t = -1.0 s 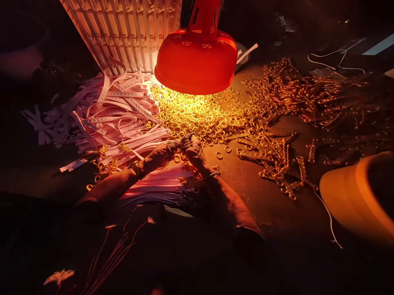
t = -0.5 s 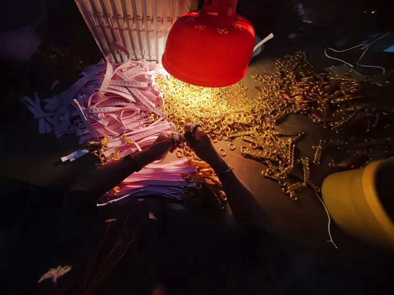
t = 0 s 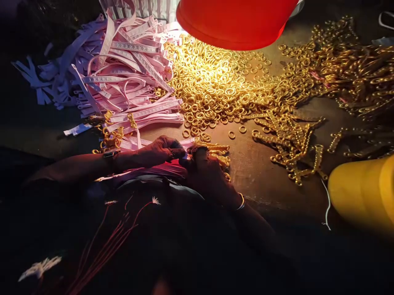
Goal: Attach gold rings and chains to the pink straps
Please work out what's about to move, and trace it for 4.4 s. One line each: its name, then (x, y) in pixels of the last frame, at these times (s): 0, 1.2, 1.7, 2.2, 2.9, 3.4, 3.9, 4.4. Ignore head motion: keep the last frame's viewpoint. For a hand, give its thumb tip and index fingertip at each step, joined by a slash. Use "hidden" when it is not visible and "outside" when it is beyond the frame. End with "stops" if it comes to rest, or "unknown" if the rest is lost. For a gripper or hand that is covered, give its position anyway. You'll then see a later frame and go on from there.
pink strap: (175, 161) (167, 147) hidden hidden hidden hidden hidden hidden
pink strap: hidden hidden hidden hidden (172, 116) (165, 122) (167, 118) (169, 115)
gold chain: (193, 152) (207, 147) hidden hidden hidden hidden hidden hidden
gold chain: hidden hidden (266, 134) (241, 127) (191, 112) (176, 123) (177, 121) (178, 118)
right hand: (182, 159)/(189, 157) (193, 154)/(200, 154) (256, 140)/(254, 138) unknown

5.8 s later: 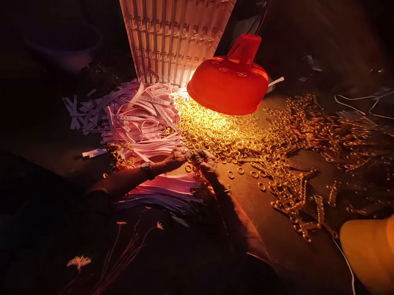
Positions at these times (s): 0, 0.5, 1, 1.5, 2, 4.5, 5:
right hand: (192, 153)/(195, 160) (208, 137)/(206, 141) (196, 144)/(197, 149) (193, 147)/(194, 153) (191, 151)/(195, 153) (267, 179)/(272, 176) unknown

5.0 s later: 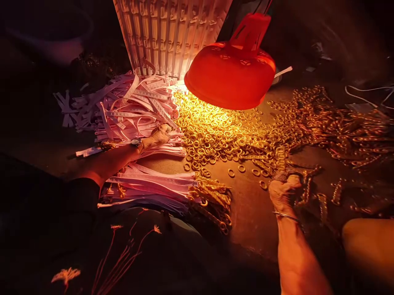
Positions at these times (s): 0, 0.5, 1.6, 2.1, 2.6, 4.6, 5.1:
pink strap: (165, 134) (166, 139) (173, 159) (167, 153) (167, 152) (176, 150) (178, 150)
gold chain: hidden hidden (186, 154) (177, 153) (177, 153) (184, 156) (187, 151)
left hand: (171, 137)/(169, 137) (171, 139)/(168, 139) (175, 167)/(172, 166) (179, 152)/(175, 157) (182, 151)/(179, 155) (184, 153)/(176, 154) unknown

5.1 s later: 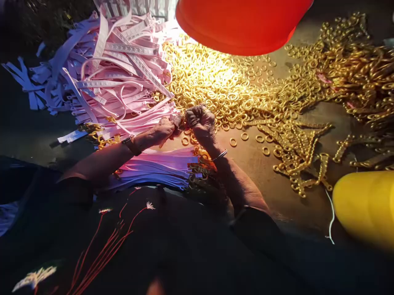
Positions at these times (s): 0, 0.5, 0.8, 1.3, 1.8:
pink strap: (172, 123) (173, 123) (174, 128) (179, 129) hidden
gold chain: (184, 123) (189, 122) (188, 126) (192, 128) (190, 123)
right hand: (188, 109)/(190, 116) (198, 112)/(201, 120) (190, 118)/(194, 128) (193, 116)/(195, 127) (185, 114)/(191, 117)

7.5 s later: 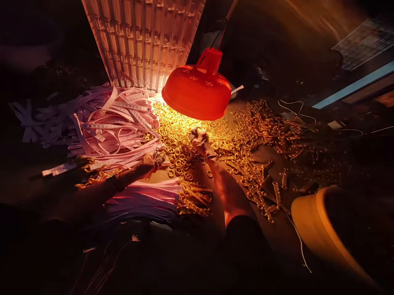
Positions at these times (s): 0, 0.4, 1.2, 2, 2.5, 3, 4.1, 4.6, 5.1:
pink strap: (154, 161) (159, 156) (161, 151) (159, 157) (161, 155) (162, 156) hidden (172, 165) (164, 162)
gold chain: (163, 163) (158, 167) (170, 153) (159, 170) (161, 170) (160, 169) (181, 157) (181, 169) (177, 167)
left hand: (170, 157)/(161, 161) (176, 155)/(169, 154) (176, 153)/(167, 153) (176, 158)/(168, 161) (176, 153)/(172, 153) (178, 158)/(168, 158) unknown
right hand: (187, 133)/(189, 137) (176, 153)/(177, 151) (178, 149)/(177, 150) (175, 149)/(173, 148) (178, 150)/(177, 152) (180, 153)/(178, 150) (188, 152)/(191, 158) (181, 168)/(183, 169) (179, 158)/(177, 166)

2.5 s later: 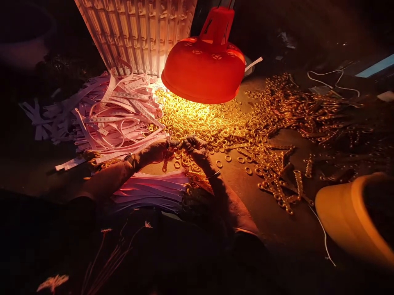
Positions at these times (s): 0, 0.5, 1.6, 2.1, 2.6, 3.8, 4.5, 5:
pink strap: (165, 147) (166, 147) hidden (177, 157) (168, 153) hidden (163, 147) (166, 151)
gold chain: (166, 161) (164, 160) (187, 147) (186, 161) (182, 158) (180, 160) (170, 147) (177, 151)
right hand: (183, 140)/(182, 142) (185, 143)/(183, 140) (194, 141)/(197, 148) (187, 159)/(189, 160) (184, 149)/(182, 157) (177, 152)/(183, 159) (194, 129)/(196, 133) (179, 143)/(180, 150)

